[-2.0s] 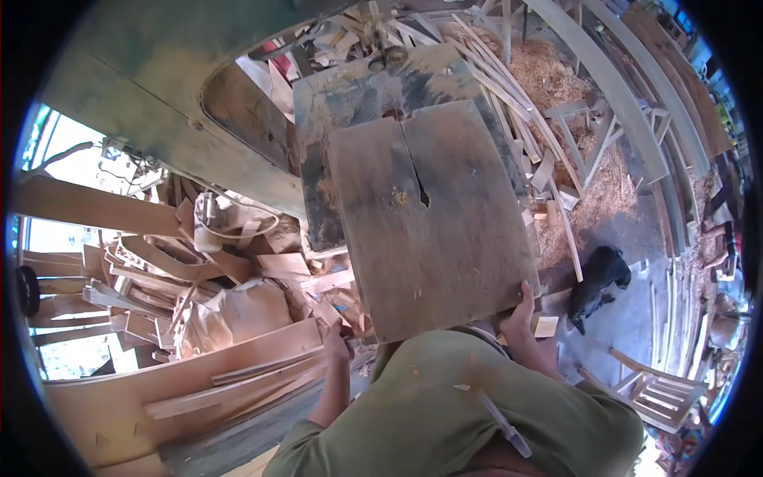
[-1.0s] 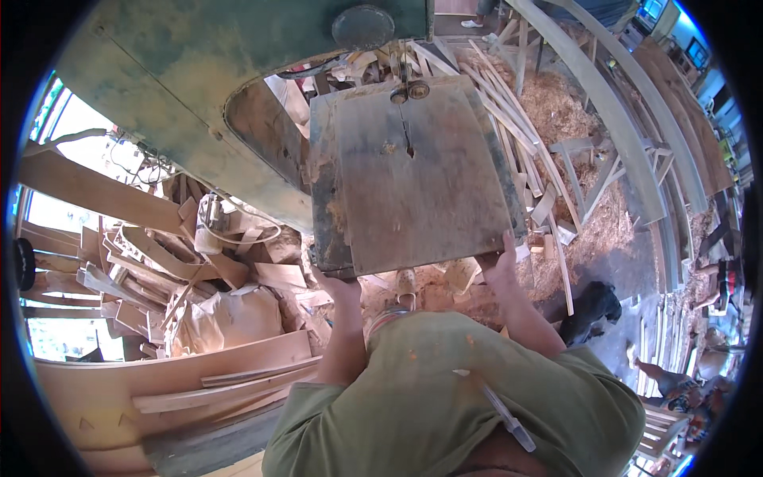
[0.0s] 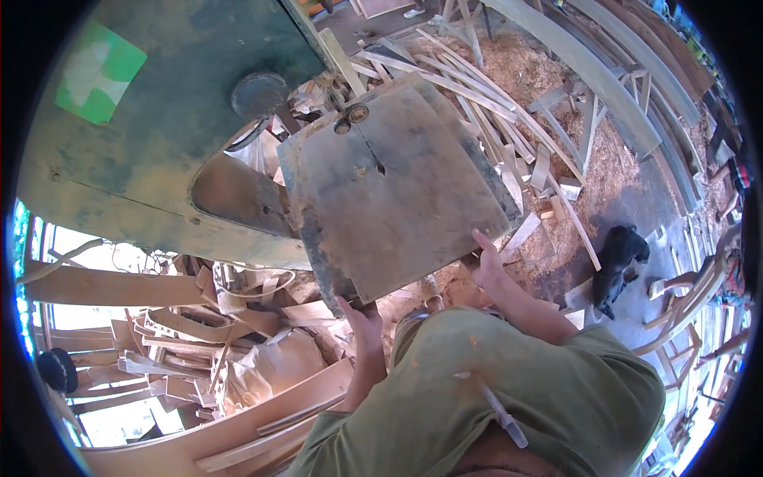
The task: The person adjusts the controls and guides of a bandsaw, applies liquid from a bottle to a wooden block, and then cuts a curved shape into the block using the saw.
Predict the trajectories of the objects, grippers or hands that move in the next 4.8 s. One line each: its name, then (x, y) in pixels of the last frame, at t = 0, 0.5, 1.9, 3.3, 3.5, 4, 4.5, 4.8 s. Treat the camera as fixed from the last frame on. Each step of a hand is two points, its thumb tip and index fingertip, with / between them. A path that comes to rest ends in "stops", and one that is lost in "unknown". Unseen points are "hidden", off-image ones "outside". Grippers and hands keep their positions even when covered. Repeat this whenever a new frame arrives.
left hand: (335, 299)/(344, 284) (334, 296)/(342, 282) (344, 293)/(351, 279) (325, 287)/(333, 289) (336, 285)/(338, 286) (337, 282)/(338, 286) (312, 202)/(316, 209) (325, 103)/(341, 106)
right hand: (474, 232)/(469, 232) (474, 228)/(466, 228) (483, 224)/(478, 223) (497, 227)/(489, 231) (491, 231)/(487, 232) (490, 231)/(485, 231) (391, 13)/(398, 8) outside

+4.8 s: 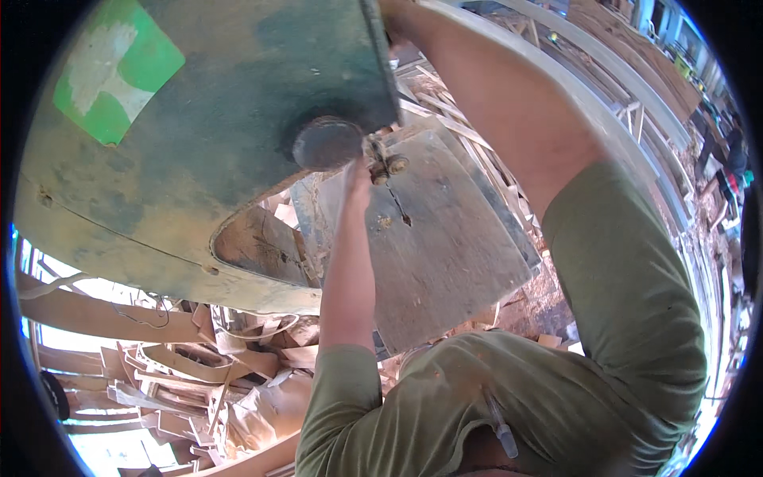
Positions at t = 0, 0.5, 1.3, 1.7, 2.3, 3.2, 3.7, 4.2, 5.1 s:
metal blade guide with rollers: (389, 167) (402, 176) (394, 185) (396, 186) (405, 180) (399, 179) stops
left hand: (356, 144)/(369, 148) (371, 133)/(391, 133) (376, 143)/(396, 150) (380, 141)/(399, 147) (393, 139)/(409, 147) (390, 142)/(404, 156) (380, 147)/(402, 159) (397, 145)/(407, 150) (313, 247)/(295, 240)
right hand: (346, 7)/(353, 18) (359, 23)/(367, 31) (392, 5)/(395, 18) outside/(403, 1) (396, 11)/(396, 25) (399, 8)/(399, 21) (402, 10)/(400, 24) (422, 9)/(420, 23) (400, 20)/(394, 34)

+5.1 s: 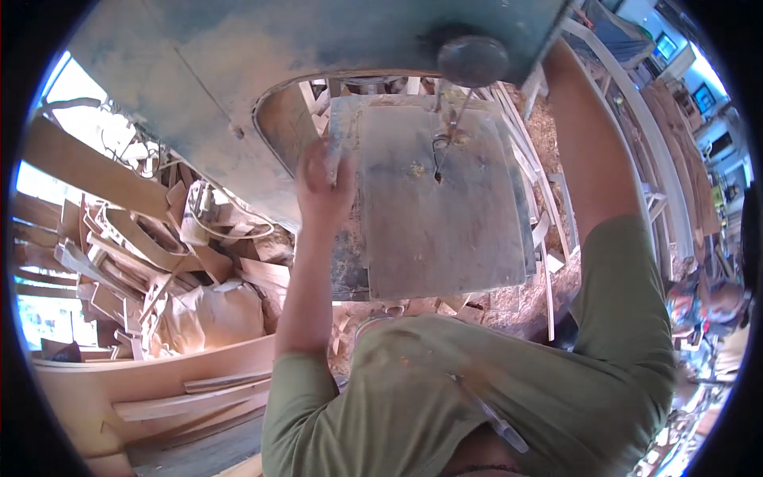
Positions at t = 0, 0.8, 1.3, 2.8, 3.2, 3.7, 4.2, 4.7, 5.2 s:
black electrical wire: hidden hidden hidden hidden hidden (158, 151) (167, 140) (168, 177) (166, 160)
left hand: (348, 157)/(333, 143) (403, 61)/(381, 41) (351, 45)/(321, 32) (323, 266)/(321, 264) (222, 261)/(228, 265) (151, 155)/(149, 158) (157, 153)/(158, 147) (162, 187)/(165, 186) (163, 165)/(165, 167)
right hand: (530, 8)/(513, 15) (516, 244)/(533, 242) (513, 241)/(530, 239) (394, 276)/(398, 272) (390, 274)/(394, 270) (327, 261)/(330, 253) (347, 271)/(349, 265) stops

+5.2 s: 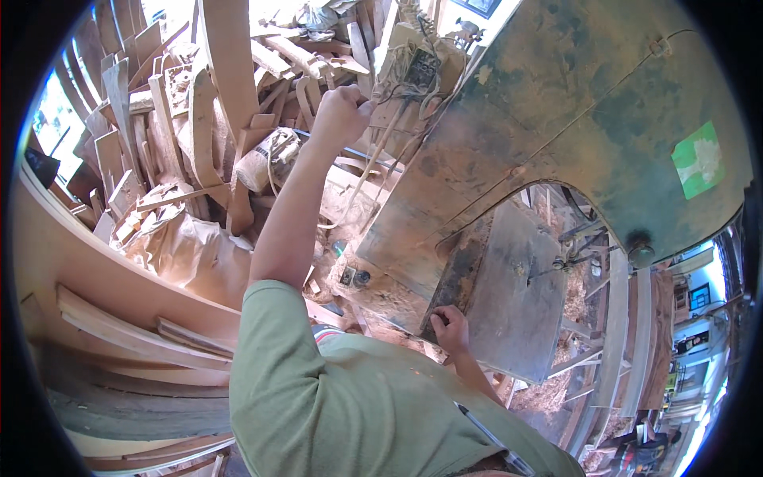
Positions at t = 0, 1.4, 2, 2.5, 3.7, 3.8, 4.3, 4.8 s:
black electrical wire: (377, 101) (386, 103) (381, 99) (379, 99) (380, 95) (386, 92) (399, 97) (395, 89)
left hand: (374, 103)/(364, 103) (384, 105)/(378, 107) (380, 104)/(373, 104) (380, 101)/(373, 106) (374, 103)/(372, 102) (376, 101)/(378, 100) (393, 101)/(395, 100) (385, 96)/(387, 94)

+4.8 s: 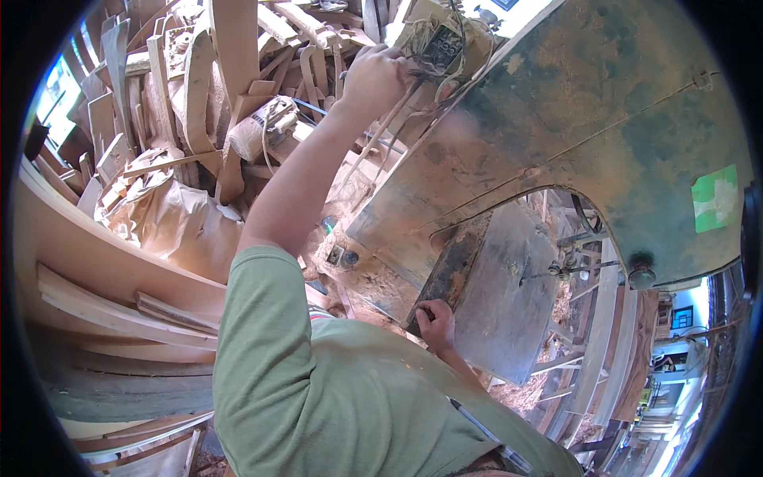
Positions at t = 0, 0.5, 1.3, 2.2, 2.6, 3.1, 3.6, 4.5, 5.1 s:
black electrical wire: (410, 66) (425, 74) (419, 68) (426, 73) (425, 68) (419, 68) stops
black electrical wire: hidden hidden hidden hidden hidden hidden hidden (469, 27) (473, 69)
left hand: (397, 72)/(400, 70) (424, 76)/(415, 80) (415, 69)/(408, 72) (420, 69)/(411, 76) (429, 71)/(416, 78) (424, 70)/(412, 75) (412, 59)/(406, 58) (411, 68)/(398, 69) (408, 67)/(410, 63)
right hand: (420, 312)/(422, 308) (419, 312)/(421, 309) (421, 312)/(422, 309) (419, 311)/(420, 307) (417, 312)/(419, 308) (417, 312)/(419, 308) (420, 312)/(422, 308) (467, 13)/(466, 26) (478, 112)/(469, 110)

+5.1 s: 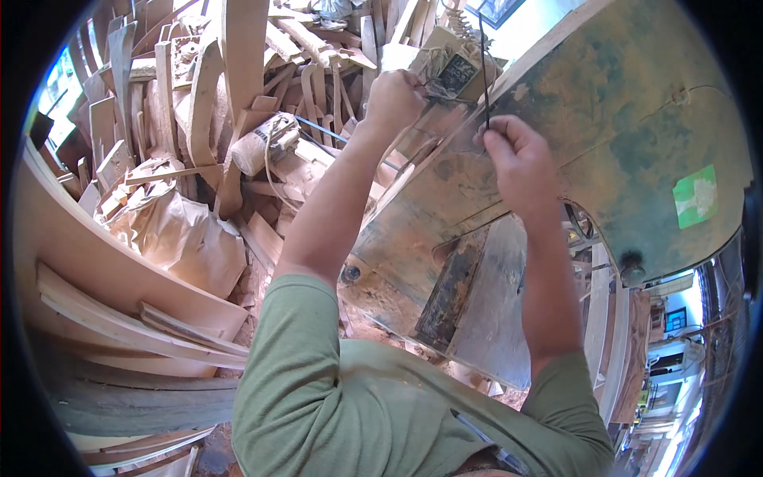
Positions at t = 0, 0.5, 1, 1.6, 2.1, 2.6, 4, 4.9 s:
black electrical wire: (426, 91) (401, 89) (388, 90) (385, 91) (389, 90) (387, 89) (398, 85) (376, 104)
black electrical wire: (485, 95) (459, 146) (430, 163) (436, 165) (439, 163) (439, 159) hidden hidden
left hand: (420, 89)/(421, 85) (395, 77)/(386, 81) (420, 122)/(428, 147) (429, 118)/(415, 137) (434, 113)/(413, 135) (437, 109)/(418, 129) (425, 91)/(406, 112) (298, 80)/(295, 84)
right hand: (489, 133)/(481, 131) (469, 172)/(464, 158) (448, 190)/(453, 169) (417, 323)/(427, 303) (413, 326)/(422, 306) (412, 326)/(421, 306) unknown

